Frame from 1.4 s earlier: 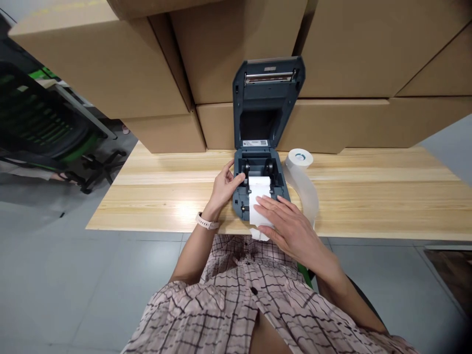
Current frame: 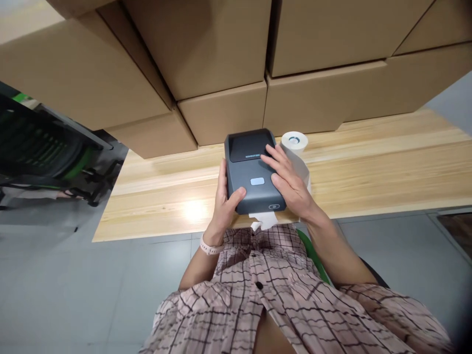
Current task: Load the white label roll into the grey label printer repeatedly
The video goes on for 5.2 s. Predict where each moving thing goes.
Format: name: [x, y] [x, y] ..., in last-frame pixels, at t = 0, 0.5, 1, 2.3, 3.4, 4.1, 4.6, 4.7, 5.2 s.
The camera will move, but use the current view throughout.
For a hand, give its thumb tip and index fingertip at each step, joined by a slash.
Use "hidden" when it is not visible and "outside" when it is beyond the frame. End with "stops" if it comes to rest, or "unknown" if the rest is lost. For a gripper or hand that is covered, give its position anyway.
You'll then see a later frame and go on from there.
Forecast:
small white paper roll with black core: [253, 174] [253, 174] [253, 174] [253, 174] [250, 165] [293, 142] [331, 150] [332, 150] [329, 150]
grey label printer with hinged lid: [254, 171] [256, 172] [254, 172] [254, 165] [248, 155] [250, 156] stops
left hand: [245, 184]/[225, 156] [263, 220]/[268, 218] [255, 219]/[264, 221] [240, 219]/[225, 187] [237, 170]/[227, 152] [237, 169]/[233, 152] [235, 170]/[233, 152] stops
right hand: [272, 175]/[259, 155] [272, 174]/[260, 165] [261, 201]/[254, 179] [278, 74]/[282, 33] [249, 172]/[250, 175] [296, 152]/[268, 137] [328, 153]/[324, 135] [330, 156]/[324, 136] [294, 157]/[279, 139]

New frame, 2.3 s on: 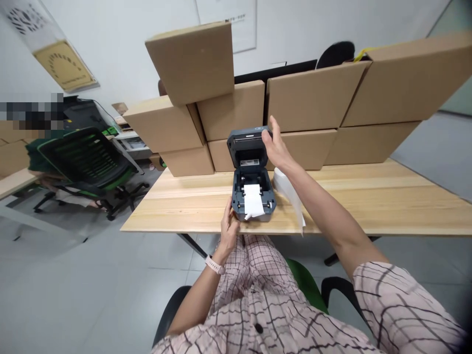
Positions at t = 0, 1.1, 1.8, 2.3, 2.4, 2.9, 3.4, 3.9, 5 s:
large white label roll: [281, 178] [281, 178] [281, 178] [281, 178] [281, 178] [283, 174] [260, 167] [251, 184] [251, 178]
small white paper roll with black core: [251, 189] [250, 182] [272, 164] [311, 180] stops
left hand: [239, 220]/[231, 196] [241, 186]/[236, 175] [241, 185]/[240, 175] [240, 186]/[240, 175] [240, 186]/[239, 174] [238, 187]/[241, 175] [238, 187]/[241, 175] [237, 187]/[237, 174] [244, 188]/[245, 170]
right hand: [262, 131]/[268, 115] [249, 186]/[249, 189] [274, 168]/[260, 161] [308, 181]/[308, 171] [309, 183]/[308, 172] [283, 181]/[275, 171] [265, 173]/[260, 161] [244, 192]/[246, 184] [252, 214]/[244, 200]

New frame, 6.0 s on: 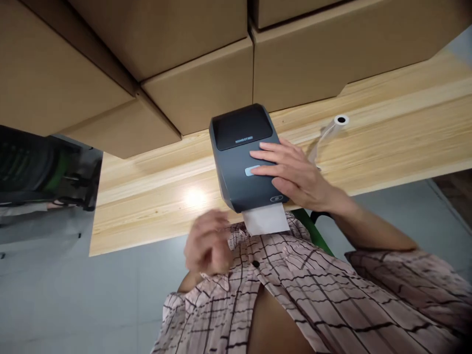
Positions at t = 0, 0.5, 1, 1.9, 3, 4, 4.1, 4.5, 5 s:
large white label roll: [243, 150] [243, 150] [243, 150] [243, 150] [243, 150] [243, 152] [241, 148] [309, 102] [293, 112]
grey label printer with hinged lid: [248, 158] [249, 155] [250, 163] [255, 194] [241, 139] [239, 137] [237, 133] [241, 139] [242, 139]
left hand: [220, 227]/[232, 219] [242, 190]/[207, 163] [240, 222]/[244, 226] [268, 231]/[261, 240] [195, 139]/[193, 128] [222, 167]/[220, 142] [222, 166]/[219, 141] [223, 164]/[214, 142] [222, 164]/[212, 143]
right hand: [275, 181]/[249, 174] [276, 185]/[280, 139] [276, 183]/[281, 138] [258, 211]/[249, 180] [295, 85]/[283, 16] [241, 166]/[211, 131] [248, 163]/[208, 124] [303, 119]/[292, 61] [345, 89]/[336, 70]

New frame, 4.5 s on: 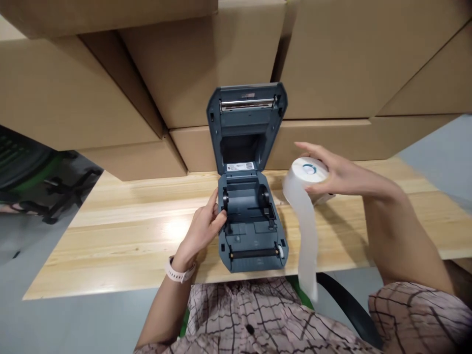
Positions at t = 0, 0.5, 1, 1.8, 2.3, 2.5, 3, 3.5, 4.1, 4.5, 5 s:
large white label roll: [306, 177] [292, 180] stops
small white paper roll with black core: [328, 195] [328, 195] [359, 223] [245, 217] [248, 217] [249, 216] [249, 220] stops
grey label printer with hinged lid: [246, 194] [247, 194] [248, 194] [244, 195] [245, 197] [246, 197] [246, 202] [249, 209] [251, 216] [252, 218] [251, 213]
left hand: [224, 211]/[219, 186] [223, 210]/[217, 187] [224, 210]/[219, 186] [224, 211]/[222, 186] [233, 210]/[219, 182] [233, 210]/[221, 182] [256, 266]/[261, 242] [251, 286]/[260, 272] [239, 239]/[215, 203] [240, 265]/[215, 226] [250, 272]/[260, 280]
right hand: [301, 189]/[294, 145] [333, 172]/[325, 156] [365, 228]/[322, 212] [249, 245]/[235, 237] [247, 268]/[233, 249] [248, 268]/[235, 249] [291, 224]/[280, 216] unknown

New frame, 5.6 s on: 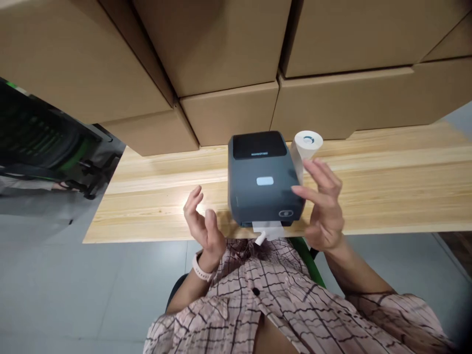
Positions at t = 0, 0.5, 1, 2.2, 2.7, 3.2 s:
large white label roll: [307, 146] [307, 146] [307, 146] [306, 145] [296, 135] [253, 171]
small white paper roll with black core: [258, 181] [258, 181] [256, 178] [326, 166] stops
grey label printer with hinged lid: [263, 177] [258, 158] [258, 157] [257, 161] [257, 162] [258, 155]
left hand: [247, 200]/[238, 180] [245, 172]/[233, 153] [242, 174]/[224, 150] [235, 174]/[229, 148] stops
right hand: [302, 231]/[286, 189] [278, 73]/outside [250, 179]/[248, 180] [313, 159]/[308, 136] [283, 163]/[267, 140] [251, 184]/[250, 169]

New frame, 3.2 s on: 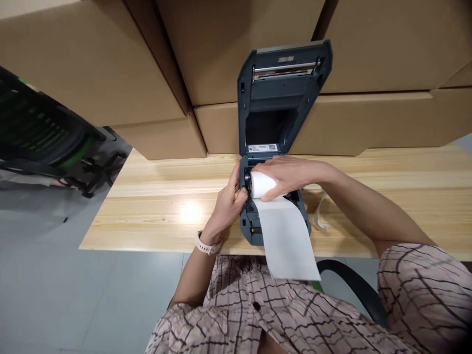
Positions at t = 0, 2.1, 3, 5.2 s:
grey label printer with hinged lid: [268, 168] hidden [274, 196] [269, 169]
left hand: [244, 188]/[239, 159] [225, 250]/[228, 228] [248, 242]/[236, 227] [253, 190]/[242, 161]

